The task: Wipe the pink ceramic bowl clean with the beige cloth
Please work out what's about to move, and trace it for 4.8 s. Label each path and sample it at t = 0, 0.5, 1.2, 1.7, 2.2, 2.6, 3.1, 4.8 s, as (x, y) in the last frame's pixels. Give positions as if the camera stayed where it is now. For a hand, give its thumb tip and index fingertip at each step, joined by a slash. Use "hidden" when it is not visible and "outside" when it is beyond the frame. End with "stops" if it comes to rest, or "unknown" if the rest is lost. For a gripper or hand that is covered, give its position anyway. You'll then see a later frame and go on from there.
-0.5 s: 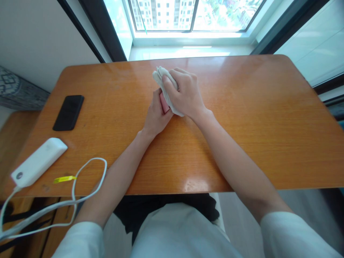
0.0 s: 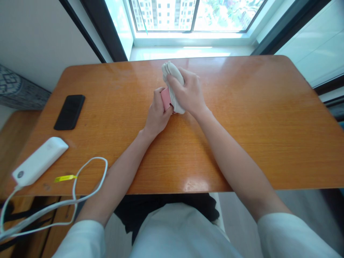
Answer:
beige cloth: (173, 81) (182, 84) (185, 74) (168, 85) (181, 86) (184, 86) (161, 90) (160, 93)
right hand: (162, 71)/(174, 87) (178, 66)/(176, 81) (182, 51)/(180, 72) (164, 77)/(167, 87) (182, 69)/(176, 81) (189, 63)/(181, 80) (155, 83)/(159, 90) (156, 81)/(164, 91)

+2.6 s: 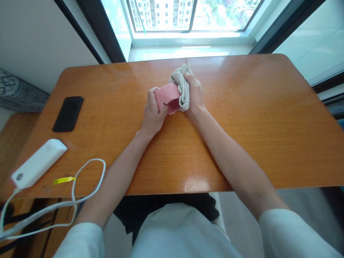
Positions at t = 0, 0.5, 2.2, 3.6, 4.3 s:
pink ceramic bowl: (168, 97) hidden hidden hidden (161, 100)
beige cloth: (182, 87) (158, 91) (158, 94) (159, 93) (174, 91)
right hand: (186, 63)/(179, 80) (152, 83)/(157, 91) (154, 82)/(162, 92) (161, 80)/(165, 90) (188, 72)/(183, 90)

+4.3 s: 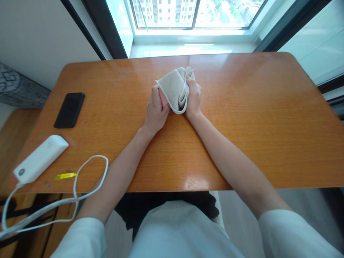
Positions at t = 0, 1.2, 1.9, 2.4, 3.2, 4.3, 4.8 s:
beige cloth: (176, 89) (162, 90) (174, 88) (155, 95) (178, 87) hidden (171, 88)
left hand: (169, 98)/(164, 90) (174, 100)/(172, 88) (170, 98)/(163, 89) (173, 100)/(168, 86) (168, 100)/(162, 89) (170, 102)/(163, 88) (173, 102)/(166, 89)
right hand: (191, 69)/(185, 88) (165, 76)/(169, 85) (187, 67)/(183, 84) (155, 86)/(157, 91) (190, 68)/(187, 86) unknown

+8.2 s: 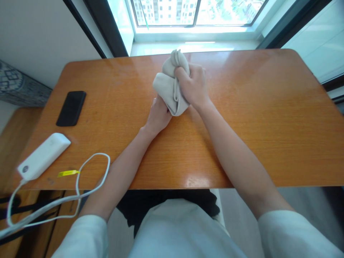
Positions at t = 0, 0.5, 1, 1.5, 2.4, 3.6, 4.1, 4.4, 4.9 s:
beige cloth: (171, 84) (183, 84) (158, 96) (174, 87) (159, 93) (161, 92) (177, 88) (172, 87) (166, 86)
left hand: (176, 104)/(175, 92) (177, 102)/(168, 86) (174, 94)/(170, 89) (174, 100)/(171, 92) (173, 95)/(168, 85) (175, 96)/(171, 83) (172, 99)/(167, 87) (176, 99)/(170, 88) (178, 100)/(173, 84)
right hand: (176, 66)/(183, 80) (191, 65)/(191, 80) (157, 86)/(167, 88) (184, 68)/(188, 84) (157, 82)/(164, 87) (163, 79)/(167, 86) (193, 69)/(190, 86) (178, 66)/(181, 83) (167, 68)/(174, 84)

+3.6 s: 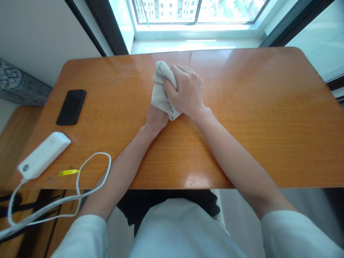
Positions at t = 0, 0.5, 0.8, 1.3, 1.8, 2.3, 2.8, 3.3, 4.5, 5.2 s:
beige cloth: (162, 90) (179, 86) (173, 85) (167, 85) (178, 86) (157, 92) (181, 85) (178, 85) (175, 82) (175, 84)
left hand: (176, 94)/(172, 82) (173, 98)/(168, 85) (177, 98)/(171, 87) (179, 99)/(174, 83) (173, 99)/(165, 85) (180, 96)/(173, 84) (172, 99)/(167, 86) (172, 98)/(166, 85) (175, 101)/(175, 96) (174, 98)/(173, 90)
right hand: (163, 77)/(168, 85) (195, 67)/(191, 84) (180, 64)/(182, 82) (168, 66)/(175, 83) (195, 65)/(188, 83) (154, 81)/(159, 88) (196, 64)/(189, 81) (192, 64)/(188, 82) (184, 57)/(188, 79) (182, 61)/(188, 80)

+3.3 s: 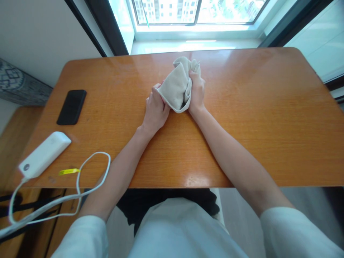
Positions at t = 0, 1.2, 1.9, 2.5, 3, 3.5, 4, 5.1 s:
beige cloth: (177, 85) (174, 83) (174, 84) (169, 85) (180, 85) (159, 93) (180, 86) (180, 85)
left hand: (171, 98)/(166, 86) (175, 101)/(174, 96) (173, 98)/(172, 90) (179, 102)/(177, 91) (174, 98)/(170, 83) (176, 97)/(170, 80) (173, 99)/(171, 85) (174, 99)/(170, 86)
right hand: (191, 65)/(187, 82) (183, 58)/(187, 79) (181, 62)/(187, 80) (171, 62)/(182, 80) (196, 64)/(190, 81) (158, 82)/(165, 87) (192, 64)/(190, 81) (189, 63)/(189, 81)

